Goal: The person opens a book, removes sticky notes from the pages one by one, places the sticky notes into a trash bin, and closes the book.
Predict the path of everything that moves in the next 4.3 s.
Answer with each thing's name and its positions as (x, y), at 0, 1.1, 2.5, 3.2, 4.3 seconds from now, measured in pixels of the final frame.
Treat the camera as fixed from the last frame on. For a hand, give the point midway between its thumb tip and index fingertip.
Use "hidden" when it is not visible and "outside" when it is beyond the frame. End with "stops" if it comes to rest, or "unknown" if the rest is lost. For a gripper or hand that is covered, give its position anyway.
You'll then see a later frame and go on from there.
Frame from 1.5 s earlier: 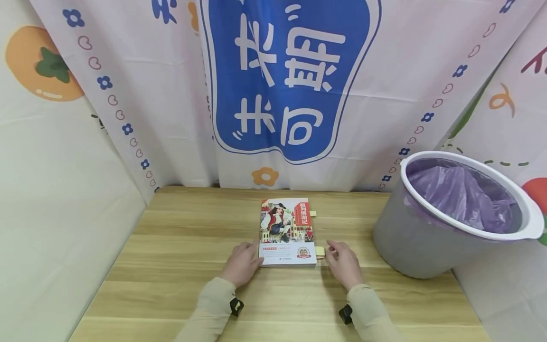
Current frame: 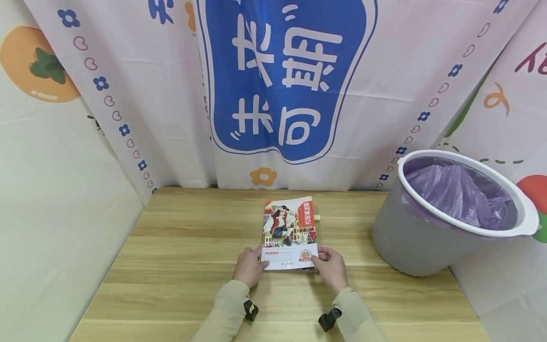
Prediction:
illustrated paperback book: (289, 234) (283, 236) (267, 235) stops
left hand: (257, 252) (200, 227) (234, 243) (239, 247) (263, 245)
right hand: (305, 253) (259, 238) (244, 262) (253, 250) (278, 234)

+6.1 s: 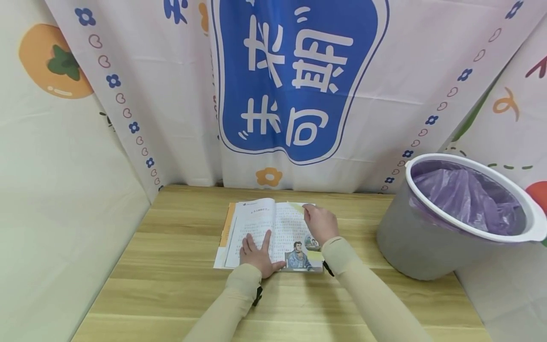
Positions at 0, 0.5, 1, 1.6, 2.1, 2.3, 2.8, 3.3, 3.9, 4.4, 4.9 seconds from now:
square yellow sticky note: (298, 207) (306, 193) (327, 175) (390, 160) (446, 169) (452, 175) (444, 201) stops
right hand: (297, 209) (309, 195) (333, 180) (400, 165) (454, 172) (458, 179) (451, 197) (453, 193) (422, 179) (361, 200) (331, 234)

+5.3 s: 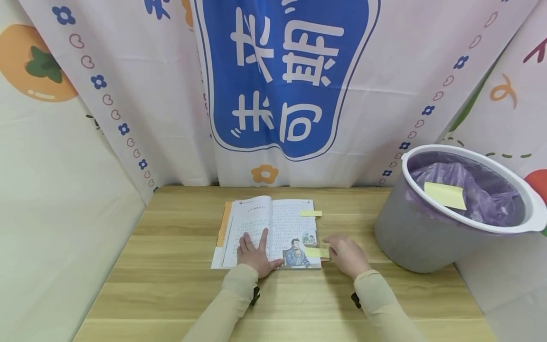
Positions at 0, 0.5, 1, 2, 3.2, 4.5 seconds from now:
narrow yellow sticky note: (318, 253) (316, 252) (316, 252) (314, 251) (322, 239) (426, 182)
right hand: (319, 245) (313, 252) (312, 253) (311, 254) (318, 241) (428, 188)

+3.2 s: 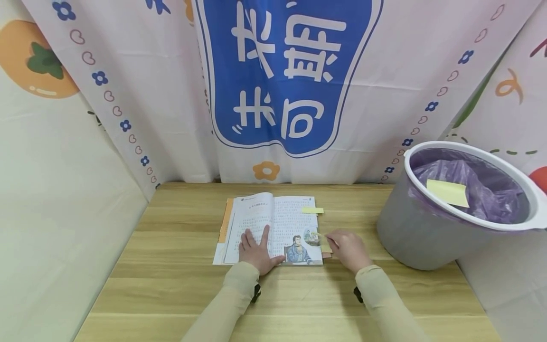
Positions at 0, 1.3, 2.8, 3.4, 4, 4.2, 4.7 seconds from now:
narrow yellow sticky note: (323, 237) (428, 179) (450, 176) (448, 188) stops
left hand: (269, 240) (269, 253) stops
right hand: (319, 238) (430, 185) (457, 171) (448, 165) (380, 196) (363, 210) (330, 233)

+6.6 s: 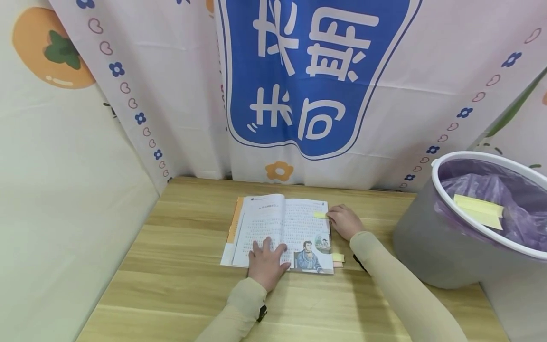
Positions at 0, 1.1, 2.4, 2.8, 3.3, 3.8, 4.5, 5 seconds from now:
narrow yellow sticky note: (322, 216) (325, 210) (369, 235) (408, 235) (515, 197) (509, 186) (483, 203) (482, 202)
right hand: (321, 217) (323, 211) (367, 243) (403, 242) (519, 209) (517, 192) (491, 192) (476, 195)

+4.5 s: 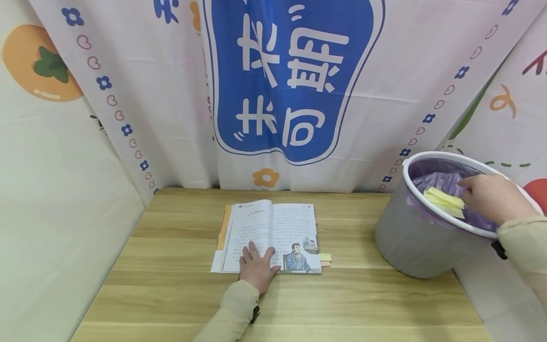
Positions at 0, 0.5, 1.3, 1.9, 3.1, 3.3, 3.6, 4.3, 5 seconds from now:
left hand: (269, 258) (269, 258) (269, 257) (270, 256) (270, 256) (270, 256) (265, 251) (240, 253) (224, 250)
right hand: (452, 186) (438, 188) (343, 242) (328, 256) (311, 259) (311, 252) (301, 248) (269, 242) (253, 253)

